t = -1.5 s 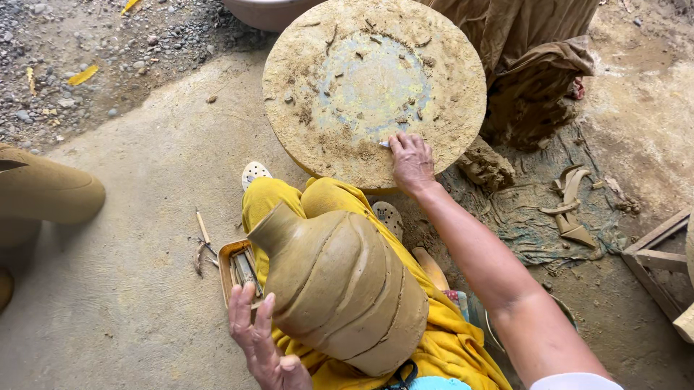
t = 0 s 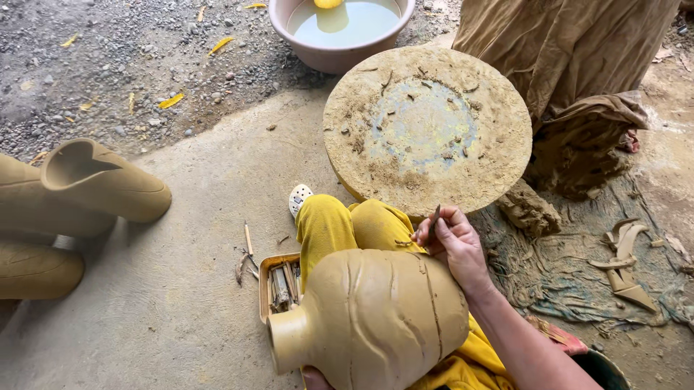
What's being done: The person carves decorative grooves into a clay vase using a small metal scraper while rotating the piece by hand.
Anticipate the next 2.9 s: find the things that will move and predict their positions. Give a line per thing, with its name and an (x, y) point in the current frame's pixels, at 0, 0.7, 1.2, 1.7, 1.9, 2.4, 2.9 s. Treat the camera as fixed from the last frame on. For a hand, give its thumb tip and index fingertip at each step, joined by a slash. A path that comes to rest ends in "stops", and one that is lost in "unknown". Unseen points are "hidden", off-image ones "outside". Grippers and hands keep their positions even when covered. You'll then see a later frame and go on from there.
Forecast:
grooved clay vase: (377, 317) (363, 317) (355, 297) (354, 297) (350, 296) stops
small metal scraper: (435, 220) (429, 213) (427, 272) (419, 279) (431, 269) (407, 272) (406, 273)
left hand: (326, 341)/(332, 316) outside/(415, 384) (389, 344)/(371, 325) (399, 357)/(374, 316) (394, 337)/(369, 301) (392, 330)/(367, 292) (394, 328)/(369, 291)
right hand: (436, 216)/(428, 217) (421, 220)/(417, 215) (436, 275)/(425, 259) (430, 288)/(419, 271) (440, 279)/(426, 266) (414, 273)/(407, 264) (412, 274)/(411, 265)

